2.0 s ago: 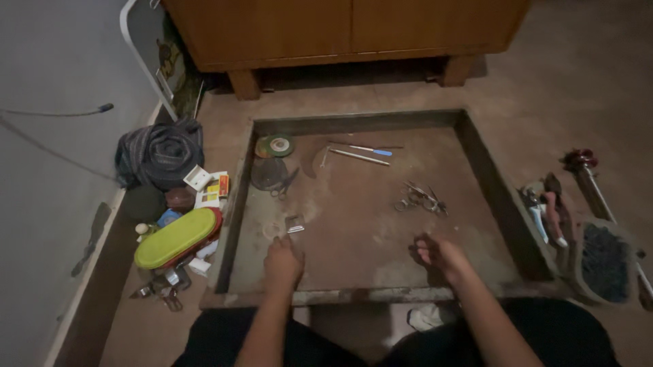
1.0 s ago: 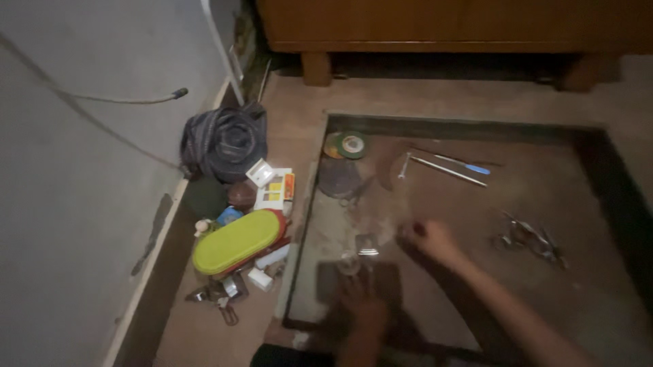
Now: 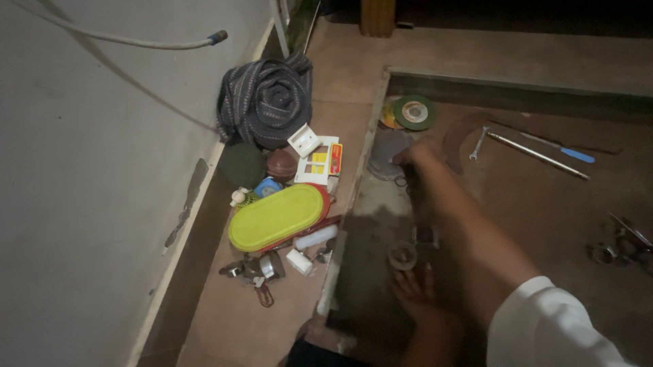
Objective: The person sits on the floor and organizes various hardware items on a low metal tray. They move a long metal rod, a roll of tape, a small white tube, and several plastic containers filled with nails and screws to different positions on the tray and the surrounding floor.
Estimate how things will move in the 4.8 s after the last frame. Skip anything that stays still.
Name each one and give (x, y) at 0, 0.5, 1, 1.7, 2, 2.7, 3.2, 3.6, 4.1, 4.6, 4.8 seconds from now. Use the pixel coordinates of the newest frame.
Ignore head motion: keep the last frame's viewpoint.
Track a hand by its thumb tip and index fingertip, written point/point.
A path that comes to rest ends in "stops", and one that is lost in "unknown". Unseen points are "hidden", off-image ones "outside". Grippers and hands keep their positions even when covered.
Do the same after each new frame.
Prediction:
stack of dark abrasive discs: (389, 158) (394, 159) (394, 164) (578, 311) outside outside outside outside outside outside outside
gray rectangular sheet: (388, 152) (393, 152) (393, 159) (578, 305) outside outside outside outside hidden hidden hidden
small metal fitting: hidden hidden hidden hidden hidden (543, 284) (591, 340) (593, 349) (573, 315) (572, 320) (556, 303)
left hand: (461, 307)/(425, 268) (455, 316)/(426, 267) (460, 293)/(428, 267) (437, 290)/(423, 272) (475, 276)/(463, 261) (548, 298)/(514, 269) (597, 358)/(515, 276) (603, 363)/(538, 281) (583, 333)/(527, 278) (578, 334)/(541, 287) (562, 319)/(541, 291)
right hand: (395, 162)/(424, 145) (401, 156)/(411, 152) (389, 158)/(388, 153) (572, 294)/(562, 285) (647, 335)/(647, 310) (635, 339)/(611, 319) outside/(613, 340) (632, 365)/(612, 328) outside/(613, 326) outside/(593, 328) outside/(598, 326)

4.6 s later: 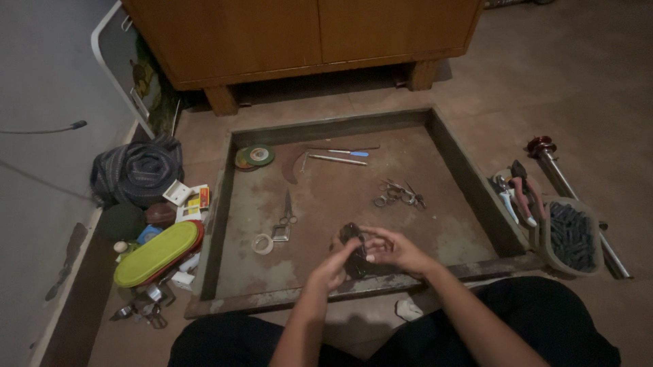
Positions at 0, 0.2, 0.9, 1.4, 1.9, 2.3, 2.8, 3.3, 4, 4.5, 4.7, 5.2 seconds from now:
stack of dark abrasive discs: (353, 251) (355, 249) (354, 251) (355, 250) (365, 247) (373, 241) (380, 236) (392, 237) (468, 209) (549, 207) (568, 212) (566, 209)
gray rectangular sheet: hidden hidden hidden hidden (361, 247) (359, 242) (361, 235) (371, 239) (376, 250) stops
small metal fitting: (361, 238) (353, 233) (358, 238) (361, 238) (346, 228) (336, 223) (346, 238) (358, 243) (359, 247) stops
left hand: (358, 240)/(347, 230) (350, 236)/(351, 234) (353, 238)/(363, 239) (355, 239)/(356, 237) (344, 232)/(347, 227) (335, 227)/(341, 230) (344, 240)/(346, 241) (353, 247)/(354, 249) (356, 249)/(358, 252) stops
right hand: (369, 262)/(358, 230) (370, 252)/(365, 231) (366, 268)/(358, 231) (367, 264)/(360, 225) (374, 246)/(374, 223) (381, 237)/(379, 219) (385, 231)/(384, 210) (398, 231)/(394, 210) (491, 199)/(486, 182) (564, 212)/(564, 205) (575, 214)/(579, 208) (555, 208)/(560, 203)

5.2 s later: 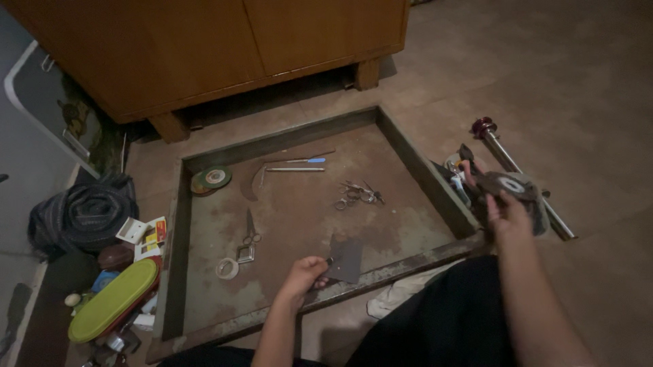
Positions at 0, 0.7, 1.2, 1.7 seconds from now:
gray rectangular sheet: (345, 260) (344, 259) (345, 256) (376, 229)
right hand: (500, 187)/(504, 181) (512, 187)/(508, 184) (429, 196)/(427, 188) (396, 221)/(400, 228)

